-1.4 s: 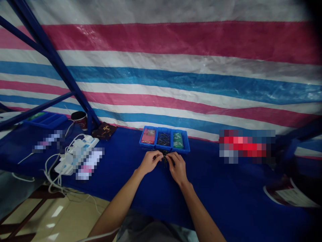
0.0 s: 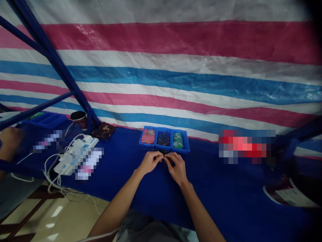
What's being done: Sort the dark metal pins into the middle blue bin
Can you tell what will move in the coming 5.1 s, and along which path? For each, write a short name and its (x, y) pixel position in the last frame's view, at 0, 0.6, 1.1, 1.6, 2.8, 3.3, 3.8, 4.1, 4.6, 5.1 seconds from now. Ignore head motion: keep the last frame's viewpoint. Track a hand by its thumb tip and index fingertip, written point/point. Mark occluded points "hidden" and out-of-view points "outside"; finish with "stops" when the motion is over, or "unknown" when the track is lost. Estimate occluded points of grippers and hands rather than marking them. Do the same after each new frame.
dark metal pin: (164, 156) (164, 156) (164, 157) (165, 157) (164, 157) (164, 157) (165, 157) (165, 157) (170, 140) hidden
left hand: (164, 156)/(164, 160) (164, 157)/(164, 159) (164, 156)/(164, 160) (164, 157)/(164, 161) (164, 156)/(164, 158) (163, 156)/(164, 160) (164, 157)/(164, 161) (164, 156)/(164, 160) (157, 149)/(158, 151) (160, 156)/(161, 155)
right hand: (167, 158)/(164, 157) (167, 157)/(163, 157) (167, 157)/(163, 158) (167, 157)/(165, 160) (168, 157)/(164, 156) (167, 157)/(165, 158) (168, 157)/(167, 162) (168, 157)/(167, 161) (171, 140)/(170, 140) (176, 153)/(176, 157)

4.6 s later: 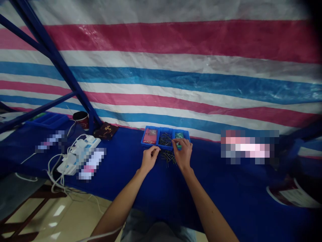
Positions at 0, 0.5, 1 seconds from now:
left hand: (159, 149)/(160, 151) (163, 156)/(163, 155) (164, 159)/(164, 159)
right hand: (173, 140)/(172, 140) (178, 153)/(178, 157) (173, 155)/(174, 160)

